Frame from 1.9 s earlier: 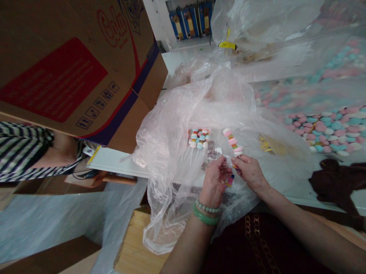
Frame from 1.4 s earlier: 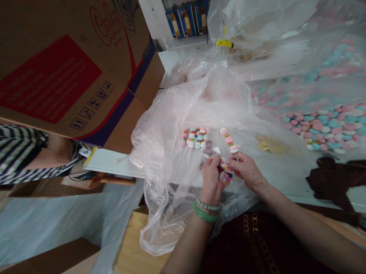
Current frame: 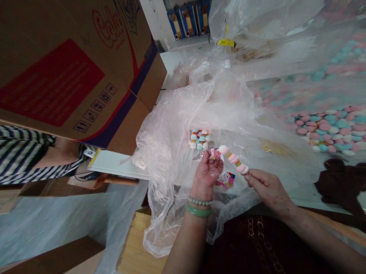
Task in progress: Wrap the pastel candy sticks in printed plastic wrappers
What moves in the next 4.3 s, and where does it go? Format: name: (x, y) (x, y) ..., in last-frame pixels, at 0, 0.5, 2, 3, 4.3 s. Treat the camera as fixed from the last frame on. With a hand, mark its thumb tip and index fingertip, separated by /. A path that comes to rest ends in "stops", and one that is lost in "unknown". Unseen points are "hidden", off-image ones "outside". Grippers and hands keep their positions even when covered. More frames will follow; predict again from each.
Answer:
pink and white candy stick: (234, 160) (232, 166) (232, 166) (232, 163) (225, 158)
left hand: (206, 152)/(210, 153) (205, 148)/(206, 150) (221, 153)/(222, 155) (224, 154)/(226, 155) (213, 146)/(217, 147)
right hand: (246, 176)/(250, 188) (249, 180)/(246, 183) (250, 176)/(253, 184) (246, 177)/(248, 180) (241, 172)/(242, 178)

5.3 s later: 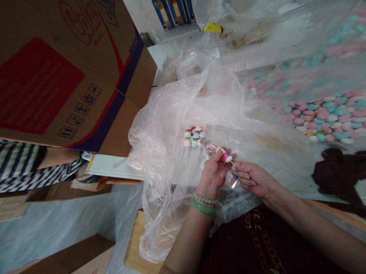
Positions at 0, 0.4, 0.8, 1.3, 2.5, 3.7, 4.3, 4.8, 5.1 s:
pink and white candy stick: (221, 153) (218, 154) (220, 151) (214, 155) (217, 153) (229, 155) (268, 150) (236, 145) (228, 143)
printed plastic wrapper: (214, 149) (214, 152) (219, 150) hidden (217, 153) (229, 155) (268, 150) (236, 145) (228, 143)
gold twist tie: hidden hidden hidden hidden hidden hidden hidden (296, 141) (304, 147)
right hand: (233, 166)/(237, 170) (231, 169)/(235, 171) (233, 163)/(233, 168) (235, 170)/(237, 175) (242, 171)/(237, 154) (244, 166)/(243, 173) (274, 160)/(271, 154) (303, 148)/(297, 146) (317, 152)/(310, 153)

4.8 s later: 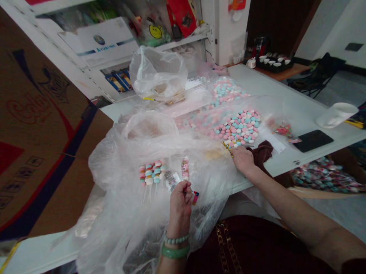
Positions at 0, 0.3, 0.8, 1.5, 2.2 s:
pink and white candy stick: (185, 170) (180, 170) (204, 168) (194, 172) (194, 175)
printed plastic wrapper: (185, 170) (180, 170) (204, 168) (194, 172) (194, 175)
gold twist tie: (230, 151) (234, 154) (222, 165) (198, 187) (191, 186)
left hand: (188, 182)/(188, 186) (185, 182)/(186, 184) (200, 182)/(202, 188) (193, 185)/(195, 190) (196, 188)/(195, 192)
right hand: (234, 155)/(233, 154) (241, 155)/(239, 157) (207, 186)/(207, 186) (200, 190)/(201, 192) (198, 189)/(193, 191)

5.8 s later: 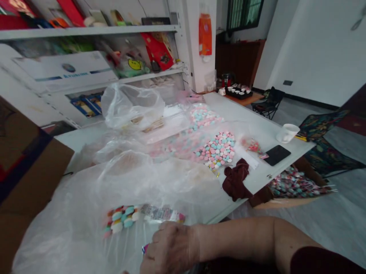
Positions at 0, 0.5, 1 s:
pink and white candy stick: hidden (183, 262) outside
printed plastic wrapper: (145, 249) outside outside
right hand: (149, 271)/(155, 272) (171, 267)/(173, 269) outside

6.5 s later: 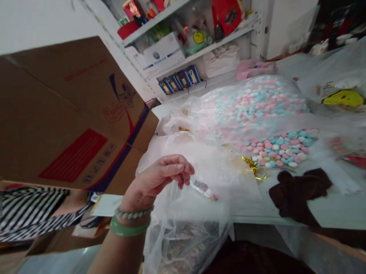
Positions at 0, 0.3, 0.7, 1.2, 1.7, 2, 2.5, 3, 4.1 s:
stack of printed wrappers: (202, 188) (202, 188) (202, 188) (202, 188) (202, 187) (197, 189) (192, 186) (192, 187) (190, 191)
printed plastic wrapper: hidden hidden hidden hidden hidden hidden (190, 196) (189, 198) (176, 215)
large translucent plastic bag: (186, 183) (186, 183) (187, 171) (184, 172) (180, 171) stops
left hand: (189, 166)/(191, 169) (187, 199)/(189, 202) (183, 171)/(179, 158) (180, 174)/(182, 167) (192, 206)/(194, 206) (193, 196)/(196, 194) (194, 192)/(196, 190) (198, 195)/(199, 191) (175, 207)/(175, 207)

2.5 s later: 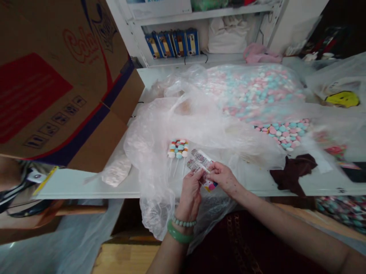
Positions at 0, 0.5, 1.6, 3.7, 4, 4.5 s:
printed plastic wrapper: (198, 173) (196, 175) (179, 193) (182, 143) (182, 143) (221, 169)
multicolored pastel candy stick: hidden hidden hidden (224, 148) (222, 137) (240, 144)
left hand: (206, 169)/(205, 167) (209, 171)/(206, 169) (178, 185)/(177, 185) (188, 147)/(189, 146) (190, 147)/(191, 147) (227, 173)/(226, 173)

